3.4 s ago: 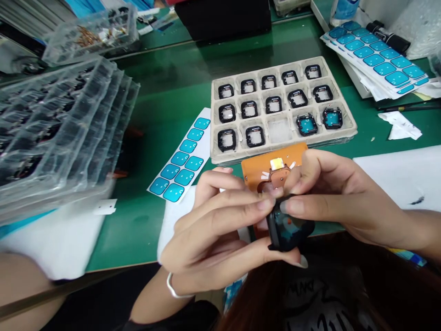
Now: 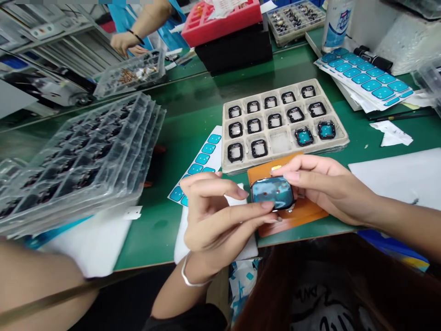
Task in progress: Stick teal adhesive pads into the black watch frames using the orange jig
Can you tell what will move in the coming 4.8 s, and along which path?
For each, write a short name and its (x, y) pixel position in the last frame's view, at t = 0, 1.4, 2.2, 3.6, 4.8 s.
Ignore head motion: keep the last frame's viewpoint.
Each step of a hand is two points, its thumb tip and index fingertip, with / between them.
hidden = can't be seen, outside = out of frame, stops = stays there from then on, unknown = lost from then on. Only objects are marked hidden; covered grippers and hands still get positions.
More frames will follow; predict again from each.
black watch frame: (272, 194) (280, 184) (279, 140) stops
black watch frame: (259, 148) (259, 148) (259, 148) (303, 172) (301, 177)
teal adhesive pad: (207, 171) (207, 171) hidden hidden (285, 190)
left hand: (270, 211)/(268, 204) (277, 200)/(279, 185) (227, 171)/(208, 167) (216, 169)/(207, 160) (284, 214)/(291, 196)
right hand: (280, 177)/(278, 183) (287, 181)/(278, 170) (290, 123)/(276, 130) (315, 178)/(310, 168) (308, 191)/(304, 175)

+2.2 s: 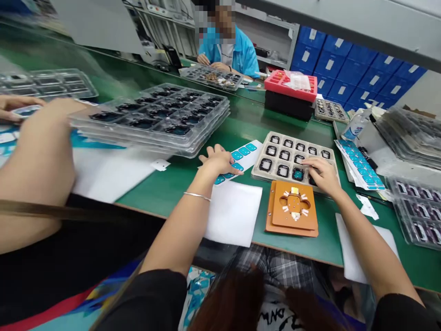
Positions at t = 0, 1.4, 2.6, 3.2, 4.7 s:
black watch frame: (283, 170) (309, 200) (307, 202) (303, 202) (293, 202)
left hand: (248, 176)/(232, 166) (239, 170)/(238, 161) (288, 220)/(296, 211) (289, 220)/(293, 211) (294, 215)/(291, 192)
right hand: (308, 168)/(297, 167) (316, 206)/(315, 199) (309, 213)/(309, 201) (304, 214)/(311, 202) (299, 210)/(298, 207)

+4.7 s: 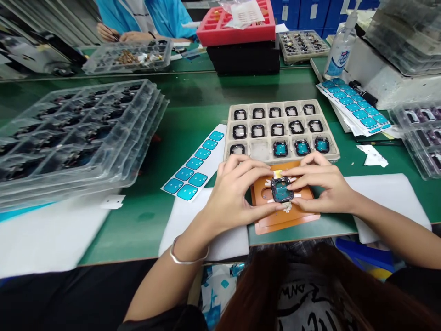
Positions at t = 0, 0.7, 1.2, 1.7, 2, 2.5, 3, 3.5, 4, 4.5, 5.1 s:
black watch frame: (281, 189) (281, 190) (288, 190) (294, 195) (293, 204) (299, 181) (314, 157) (264, 134) (259, 149) stops
black watch frame: (315, 126) (315, 126) (315, 126) (315, 126) (315, 126) (315, 126) (315, 126) (315, 126) (315, 126) (315, 126) (304, 149)
strip of teal adhesive pads: (197, 164) (197, 164) (197, 164) (197, 164) (197, 164) (197, 164) (197, 155) (194, 155) (200, 151) (193, 160) (193, 160)
teal adhesive pad: (281, 191) (282, 191) hidden hidden hidden hidden hidden hidden (260, 150) stops
teal adhesive pad: (198, 179) (198, 179) (198, 179) (198, 179) (198, 179) hidden hidden hidden hidden hidden (281, 188)
left hand: (286, 207)/(275, 177) (282, 204)/(275, 181) (293, 217)/(293, 173) (284, 201)/(290, 189) (274, 200)/(285, 204) (258, 179)/(260, 171) (209, 179)/(193, 170) (212, 172)/(194, 163) (211, 171)/(192, 164) (215, 141)/(218, 141) (274, 197)/(286, 198)
right hand: (290, 198)/(288, 194) (290, 200)/(289, 192) (288, 209)/(291, 181) (307, 215)/(286, 182) (302, 230)/(284, 192) (303, 202)/(297, 167) (316, 169)/(312, 151) (258, 148)/(256, 131) (301, 104)/(302, 105) (319, 121)/(311, 118) (307, 120)/(297, 121)

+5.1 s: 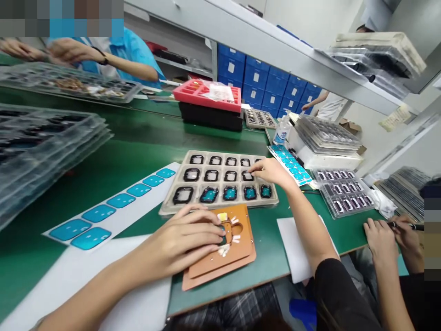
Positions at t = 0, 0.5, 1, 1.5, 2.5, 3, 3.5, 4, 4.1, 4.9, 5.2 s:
black watch frame: (249, 196) (236, 217) (238, 223) (238, 223) (234, 224) (228, 229) (222, 234) (223, 234) (223, 232) (243, 223) (236, 235)
teal adhesive pad: (220, 234) (215, 236) (209, 238) (223, 238) (224, 238) (220, 232) (222, 235) (222, 235) (223, 234) hidden hidden
left hand: (211, 243)/(224, 243) (216, 250)/(220, 241) (197, 240)/(216, 237) (207, 239)/(224, 240) (207, 240)/(222, 244) (211, 237)/(214, 220) (219, 248)/(216, 222) (221, 246)/(219, 227) (222, 248)/(222, 222) (219, 236)/(225, 232) (218, 242)/(227, 235)
right hand: (254, 173)/(246, 173) (241, 214)/(232, 211) (246, 230)/(241, 215) (238, 238)/(242, 225) (240, 231)/(239, 225) (233, 242)/(232, 230) (226, 247)/(226, 234) (227, 247)/(229, 235) (226, 248)/(228, 231) (252, 234)/(234, 215) (240, 254)/(230, 222)

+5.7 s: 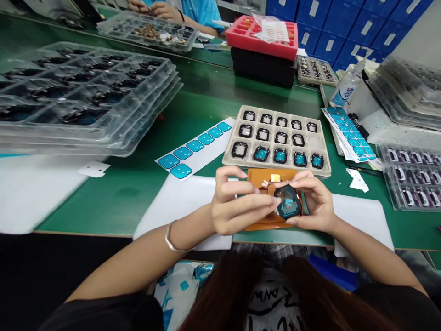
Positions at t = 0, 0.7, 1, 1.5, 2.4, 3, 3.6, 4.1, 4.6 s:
black watch frame: (288, 202) (286, 201) (285, 203) (302, 180) (330, 150) (314, 140) (315, 142) stops
black watch frame: (298, 140) (298, 140) (298, 140) (298, 140) (298, 140) (298, 140) (298, 143) (294, 173) (290, 180)
strip of teal adhesive pads: (195, 149) (195, 149) (195, 149) (195, 149) (205, 143) (207, 141) (212, 147) stops
teal adhesive pad: (181, 171) (181, 171) (181, 171) (181, 171) hidden hidden hidden (275, 198) (278, 193)
left hand: (267, 200)/(275, 211) (280, 214)/(289, 193) (281, 213)/(293, 206) (250, 169)/(249, 162) (200, 164)/(177, 158) (203, 165)/(180, 156) (239, 159)/(242, 162) (266, 192)/(284, 193) (267, 193)/(280, 195)
right hand: (283, 225)/(287, 187) (289, 222)/(281, 187) (287, 222)/(279, 190) (303, 195)/(298, 168) (330, 154)/(325, 145) (311, 146)/(309, 135) (293, 150)/(291, 143) (301, 181)/(288, 178) (293, 190)/(292, 193)

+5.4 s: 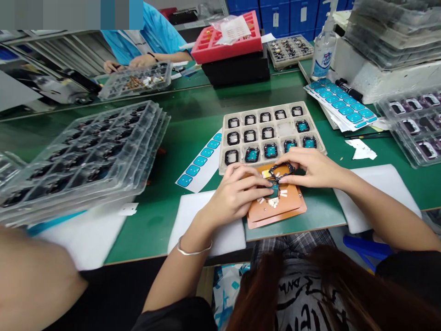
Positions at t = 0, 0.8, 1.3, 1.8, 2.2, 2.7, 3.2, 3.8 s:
black watch frame: (281, 171) (282, 177) (282, 180) (280, 175) (269, 188) (269, 187) (269, 188) (276, 181)
left hand: (256, 190)/(274, 194) (265, 204)/(275, 196) (271, 207)/(274, 200) (269, 211)/(272, 197) (271, 203)/(265, 177) (269, 202)/(265, 177) (271, 202)/(267, 180) (275, 213)/(288, 191)
right hand: (279, 183)/(274, 167) (289, 184)/(284, 175) (289, 189)/(287, 180) (287, 187)/(287, 176) (275, 199)/(278, 190) (275, 199)/(275, 188) (275, 199)/(280, 192) (281, 202)/(270, 164)

